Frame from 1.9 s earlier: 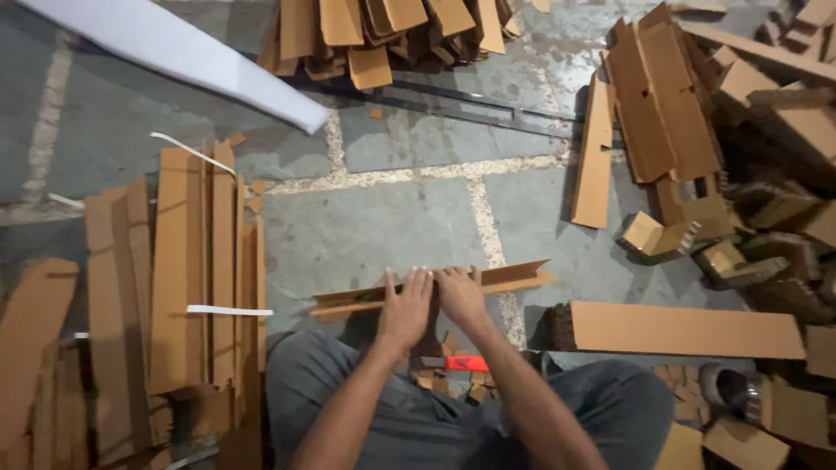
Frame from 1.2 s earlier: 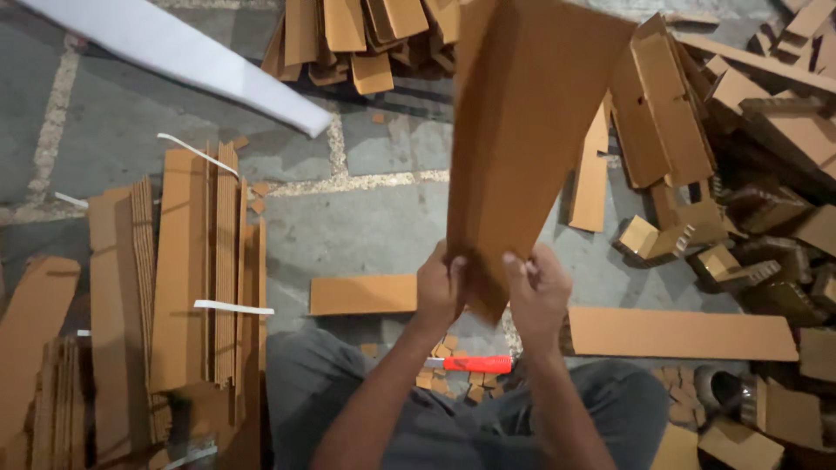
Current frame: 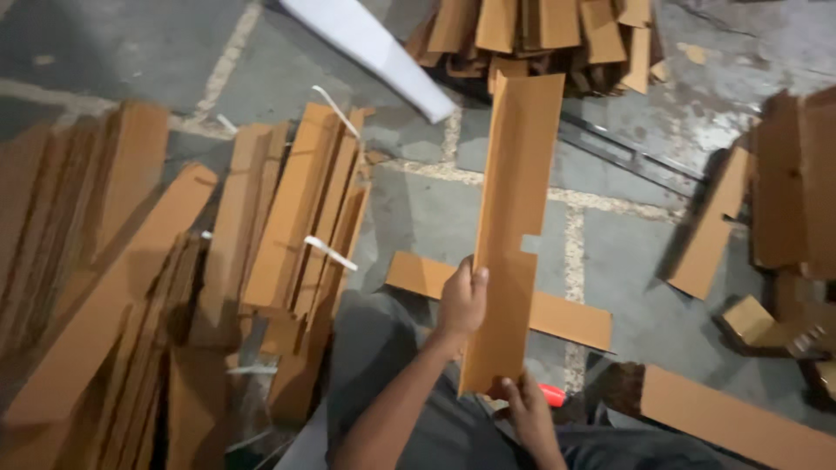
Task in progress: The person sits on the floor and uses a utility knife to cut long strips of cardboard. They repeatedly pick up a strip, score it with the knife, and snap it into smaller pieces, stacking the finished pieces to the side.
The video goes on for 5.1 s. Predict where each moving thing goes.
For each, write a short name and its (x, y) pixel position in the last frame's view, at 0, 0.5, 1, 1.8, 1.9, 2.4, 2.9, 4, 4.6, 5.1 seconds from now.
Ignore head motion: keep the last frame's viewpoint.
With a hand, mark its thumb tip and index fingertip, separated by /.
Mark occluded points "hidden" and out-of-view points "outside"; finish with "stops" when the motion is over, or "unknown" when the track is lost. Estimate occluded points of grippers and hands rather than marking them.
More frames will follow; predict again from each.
notched cardboard template strip: (538, 313) (538, 313) (507, 289) (511, 307) (523, 311) (540, 318) (532, 309) (497, 271) (496, 281) (491, 278)
folded cardboard strip: (512, 238) (604, 2) (604, 2) (604, 2) (604, 2) hidden hidden hidden hidden hidden
folded cardboard strip: hidden hidden hidden hidden hidden hidden (472, 191) (486, 279) stops
left hand: (483, 265)/(483, 252) (426, 266)/(420, 244) (294, 258)/(256, 253) (307, 252)/(284, 249) (311, 256)/(292, 256) (292, 261)/(281, 262) (382, 215)/(383, 213) (390, 259)/(379, 243) (377, 250)/(375, 238) (381, 249)/(376, 239)
right hand: (509, 377)/(505, 364) (620, 128)/(647, 117) (535, 322)/(546, 295) (534, 335)/(552, 309) (541, 335)/(556, 311) (540, 337)/(553, 316) (542, 322)/(543, 317) (584, 315)/(589, 305) (579, 323)/(596, 318) (580, 330)/(590, 327)

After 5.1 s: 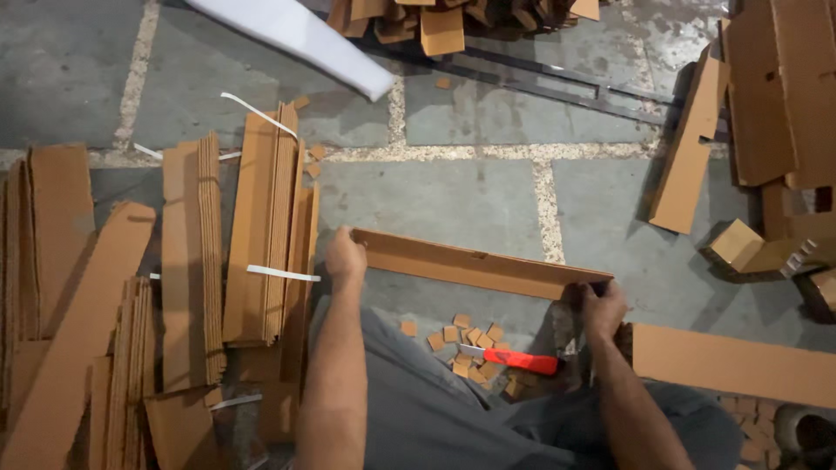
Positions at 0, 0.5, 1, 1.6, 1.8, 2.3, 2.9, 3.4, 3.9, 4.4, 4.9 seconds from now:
notched cardboard template strip: (477, 269) (476, 271) (481, 267) (485, 270) (482, 286) (486, 281) (478, 273) (479, 266) (473, 275) (481, 265) (480, 260)
red utility knife: (512, 359) (512, 359) (512, 359) (512, 359) (504, 356) (514, 320) (491, 290) (489, 285) (481, 274) (503, 289) (501, 274)
left hand: (361, 242)/(353, 232) (354, 242)/(352, 227) (431, 252)/(428, 240) (464, 256)/(459, 259) (462, 268)/(460, 269) (465, 263)/(467, 263) (464, 261)/(464, 264) (468, 261)/(467, 263) (465, 259)/(464, 260) (468, 257)/(477, 249) (476, 253)/(478, 251)
right hand: (584, 282)/(594, 277) (585, 285)/(591, 278) (587, 284)/(594, 279) (584, 294)/(608, 285) (514, 354)/(518, 343) (518, 327)/(517, 307) (490, 310)/(500, 292) (486, 303)/(498, 301) (479, 288)/(490, 279) (500, 307)/(511, 300) (498, 294)/(511, 292)

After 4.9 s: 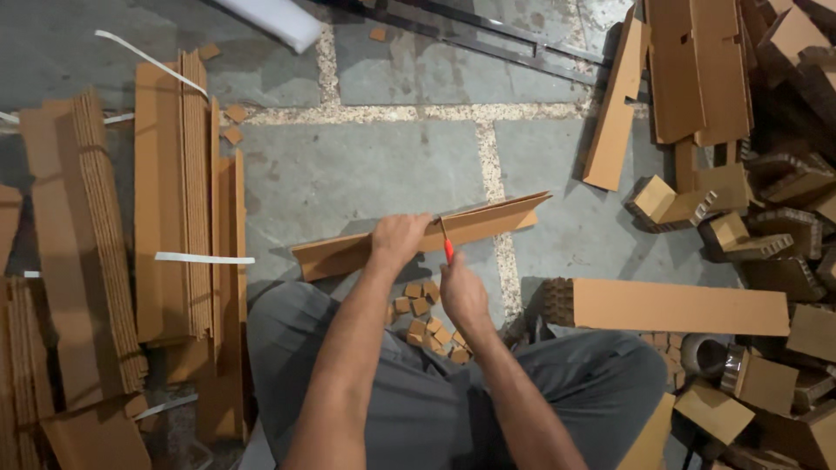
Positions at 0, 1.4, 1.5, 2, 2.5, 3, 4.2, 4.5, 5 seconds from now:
notched cardboard template strip: (427, 236) (446, 278) (449, 282) (426, 270) (426, 270) (426, 270) (426, 270) (419, 253) (434, 276)
folded cardboard strip: (431, 218) (447, 258) (449, 258) (520, 220) (579, 248) (560, 236) hidden hidden hidden
folded cardboard strip: hidden hidden hidden hidden hidden hidden hidden (145, 203) (146, 169)
red utility knife: (449, 249) (473, 335) stops
left hand: (420, 226)/(422, 224) (431, 293)/(433, 264) (436, 292)/(435, 284) (485, 279)/(483, 260) (528, 282)/(544, 261) (497, 269)/(500, 250) (245, 241)/(231, 221) (183, 236)/(132, 244) (123, 222)/(114, 221)
right hand: (444, 268)/(456, 264) (456, 258)/(453, 258) (465, 263)/(458, 252) (537, 279)/(534, 269) (554, 288)/(545, 271) (535, 272)/(529, 275) (463, 173)/(472, 145) (469, 260)/(477, 226) (476, 260)/(481, 252)

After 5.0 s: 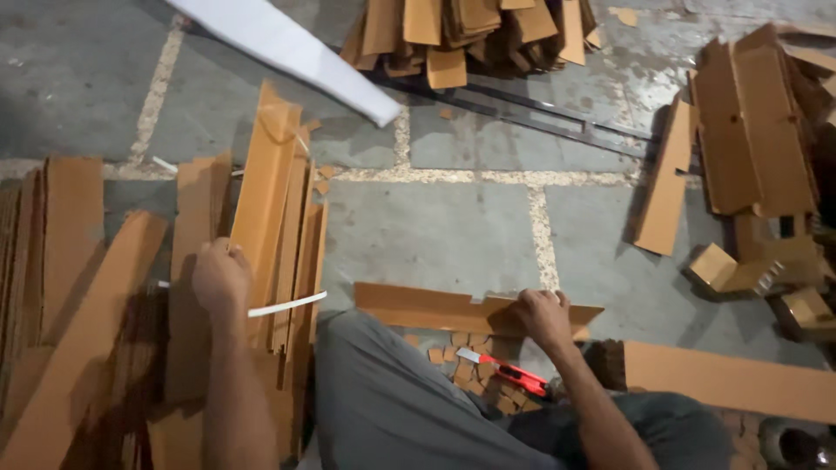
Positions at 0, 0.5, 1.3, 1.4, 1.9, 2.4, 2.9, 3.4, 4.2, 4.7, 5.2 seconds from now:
notched cardboard template strip: (475, 313) (485, 312) (466, 288) (473, 284) (471, 284) (476, 289) (472, 290) (475, 287) (478, 286) (476, 304) (475, 309)
folded cardboard strip: (259, 209) (475, 272) (460, 280) (465, 279) (465, 273) (473, 278) (471, 280) (472, 276) (474, 276) (473, 290) (473, 291)
red utility knife: (506, 372) (506, 372) (506, 372) (506, 372) (506, 372) (506, 372) (506, 372) (506, 372) (506, 372) (496, 366) (524, 358)
left hand: (236, 246)/(230, 245) (436, 261)/(434, 262) (361, 279)/(357, 268) (368, 271)/(361, 261) (366, 264)/(351, 248) (367, 268)/(353, 256) (366, 267)/(348, 256) (366, 269)/(349, 250) (450, 273)/(453, 274) (455, 288)/(454, 290) (461, 293)/(464, 290)
right hand: (518, 310)/(522, 302) (535, 310)/(536, 306) (565, 295)/(564, 287) (570, 300)/(574, 290) (565, 299)/(584, 292) (570, 303)/(583, 297) (567, 307)/(584, 299) (569, 306)/(591, 293) (569, 304)/(582, 299) (510, 377)/(517, 361) (514, 369)/(523, 347)

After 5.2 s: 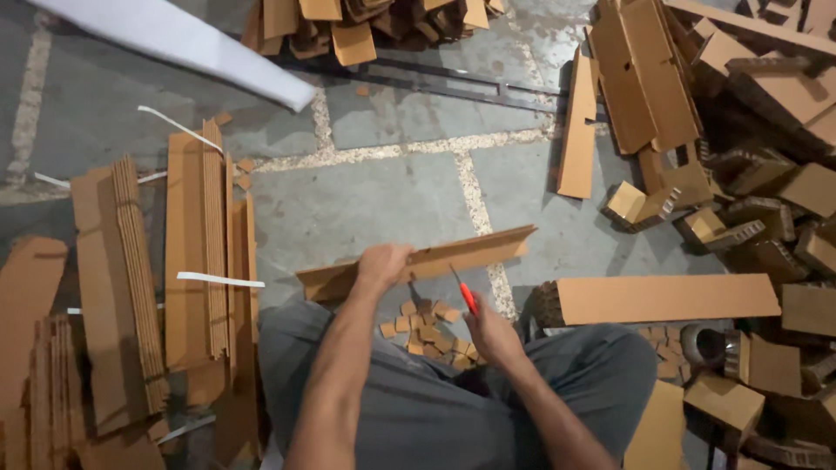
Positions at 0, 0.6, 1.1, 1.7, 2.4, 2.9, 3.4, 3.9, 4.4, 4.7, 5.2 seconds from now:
notched cardboard template strip: (419, 264) (418, 251) (418, 246) (420, 255) (423, 252) (421, 252) (423, 248) (432, 269) (435, 268) (434, 265) (428, 247)
folded cardboard strip: (419, 249) (417, 237) (418, 232) (421, 242) (423, 235) (421, 237) (424, 234) (433, 254) (436, 244) (453, 148) (568, 212)
red utility knife: (468, 298) (428, 264) (423, 248) (429, 262) (439, 258) (434, 255) (437, 244) (429, 315) (460, 300) stops
left hand: (409, 254)/(411, 250) (403, 244)/(408, 244) (407, 242)/(407, 243) (406, 248)/(407, 247) (410, 243)/(412, 243) (413, 243)/(416, 243) (415, 239)/(415, 240) (428, 258)/(433, 241) (420, 284)/(418, 275) (424, 260)/(408, 234) (487, 250)/(481, 245)
right hand: (467, 314)/(473, 292) (429, 284)/(437, 266) (426, 268)/(433, 268) (432, 284)/(443, 281) (437, 281)/(446, 272) (435, 276)/(445, 274) (439, 270)/(448, 267) (442, 303)/(442, 288) (448, 245)/(442, 244) (511, 205)/(512, 187) (538, 277)/(533, 261)

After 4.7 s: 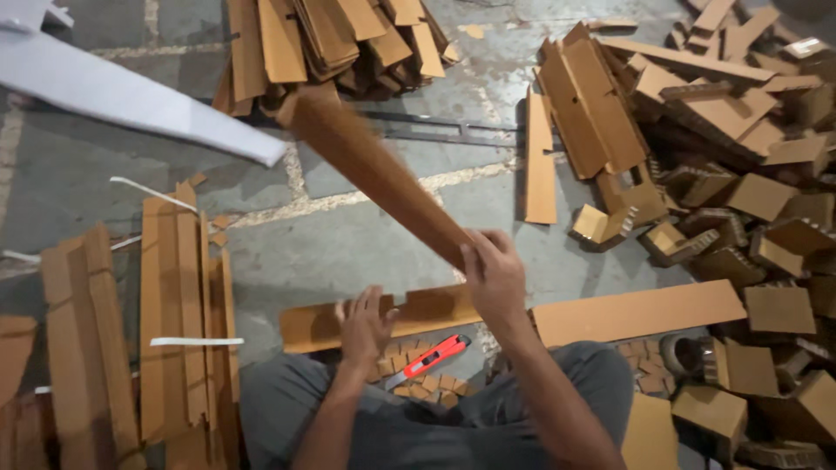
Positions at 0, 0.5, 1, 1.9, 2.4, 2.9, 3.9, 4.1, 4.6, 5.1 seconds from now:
notched cardboard template strip: (405, 313) (397, 296) (397, 296) (397, 296) (397, 296) (397, 296) (397, 296) (391, 287) (382, 285) (382, 285)
folded cardboard strip: (408, 202) (521, 251) (544, 278) (438, 277) (341, 275) (316, 43) hidden hidden hidden hidden
thick honeycomb cardboard block: (635, 313) (635, 313) (635, 313) (635, 313) (635, 313) (635, 313) (639, 306) (620, 287) (456, 181) (392, 216)
left hand: (396, 308)/(378, 285) (449, 295)/(444, 291) (475, 298)/(481, 295) (408, 301)/(408, 309) (350, 310)/(337, 295) (353, 318)/(332, 294) (383, 328)/(357, 299) (383, 334)/(359, 303) (387, 340)/(368, 306) (387, 336)/(368, 303)
right hand: (467, 250)/(466, 234) (503, 316)/(497, 300) (517, 333)/(514, 329) (485, 312)/(469, 319) (445, 371)/(437, 358) (381, 161)/(389, 133) (584, 333)/(570, 288) (583, 311)/(573, 250) (416, 218)/(384, 167) (383, 251)/(368, 203)

